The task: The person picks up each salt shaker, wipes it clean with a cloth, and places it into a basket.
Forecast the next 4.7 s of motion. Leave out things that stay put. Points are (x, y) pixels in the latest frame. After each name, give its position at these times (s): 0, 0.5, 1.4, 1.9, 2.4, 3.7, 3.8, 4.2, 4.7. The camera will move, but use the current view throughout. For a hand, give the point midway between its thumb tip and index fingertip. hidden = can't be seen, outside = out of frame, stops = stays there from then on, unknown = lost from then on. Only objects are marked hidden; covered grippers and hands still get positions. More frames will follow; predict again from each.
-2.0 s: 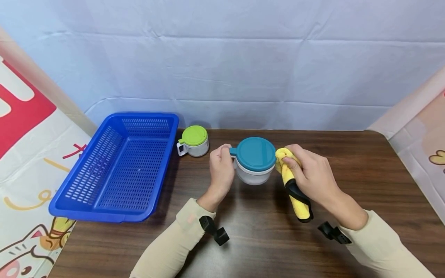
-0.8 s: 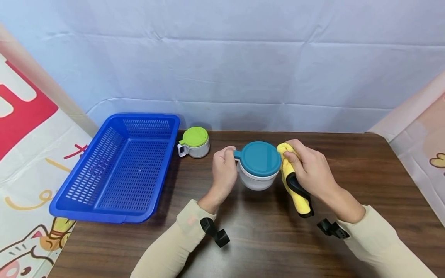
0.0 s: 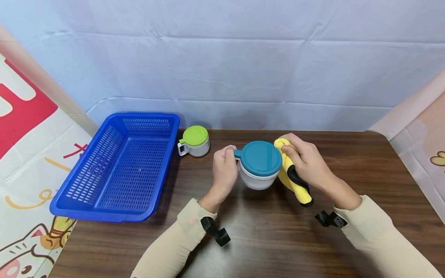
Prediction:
white shaker with teal lid: (260, 164) (263, 168) (264, 170) (265, 171) (266, 173) (262, 170) (261, 169) (259, 167) (257, 166)
yellow cloth with black trim: (292, 175) (290, 168) (287, 157) (283, 152) (280, 150) (291, 154) (293, 154) (299, 157) (304, 164)
right hand: (283, 145) (277, 143) (266, 142) (261, 144) (258, 149) (270, 136) (273, 135) (282, 135) (292, 142)

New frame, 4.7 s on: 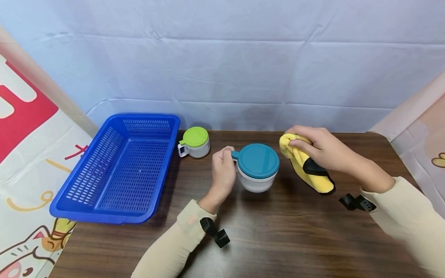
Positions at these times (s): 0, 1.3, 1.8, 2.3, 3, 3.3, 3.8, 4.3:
yellow cloth with black trim: (305, 165) (303, 187) (302, 184) (300, 179) (292, 171) (290, 167) (287, 163) (283, 155)
right hand: (292, 143) (290, 165) (289, 163) (286, 156) (278, 149) (274, 146) (265, 144) (259, 146)

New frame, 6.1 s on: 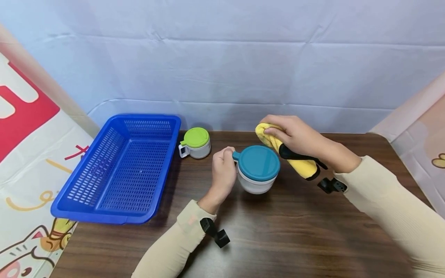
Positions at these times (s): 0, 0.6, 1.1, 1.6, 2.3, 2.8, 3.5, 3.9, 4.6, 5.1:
yellow cloth with black trim: (287, 153) (298, 160) (303, 175) (299, 182) (297, 182) (296, 177) (292, 169) (290, 164) (286, 157) (283, 155)
right hand: (267, 131) (284, 134) (291, 149) (288, 159) (286, 161) (283, 155) (278, 146) (273, 143) (261, 143) (255, 147)

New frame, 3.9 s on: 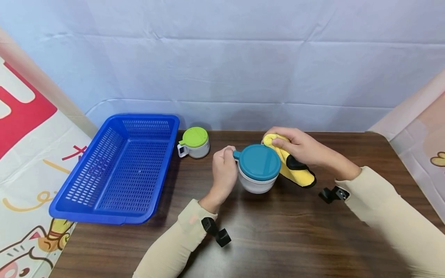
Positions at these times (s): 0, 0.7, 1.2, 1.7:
yellow cloth with black trim: (289, 164) (284, 157) stops
right hand: (272, 143) (260, 142) (254, 147) (252, 152)

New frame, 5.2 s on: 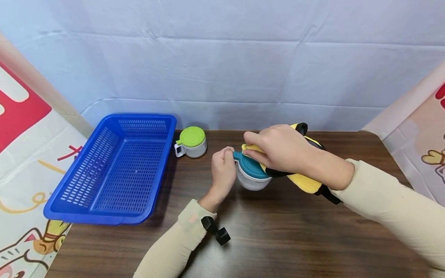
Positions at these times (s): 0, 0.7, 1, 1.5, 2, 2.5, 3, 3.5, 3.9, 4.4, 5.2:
yellow cloth with black trim: (290, 175) (293, 157) (294, 156) (302, 156) (309, 173) (307, 188) (295, 194) (292, 193) (291, 191) (291, 190) (289, 170)
right hand: (256, 151) (269, 133) (273, 130) (279, 127) (282, 143) (276, 161) (257, 167) (254, 168) (254, 167) (254, 166) (259, 143)

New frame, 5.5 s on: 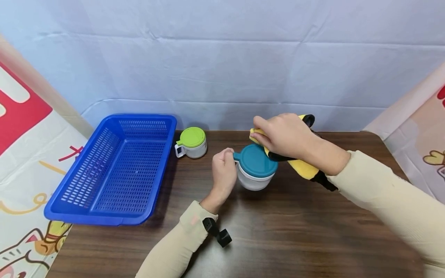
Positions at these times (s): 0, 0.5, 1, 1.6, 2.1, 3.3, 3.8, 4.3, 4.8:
white shaker with teal lid: (257, 167) (253, 164) (251, 163) (250, 162) (250, 161) (244, 173) stops
yellow cloth with black trim: (289, 161) (294, 156) (305, 157) (323, 169) (323, 187) (291, 197) (289, 196) (287, 193) (287, 187)
right hand: (263, 134) (270, 128) (283, 129) (295, 142) (290, 161) (252, 165) (251, 161) (251, 158) (253, 151)

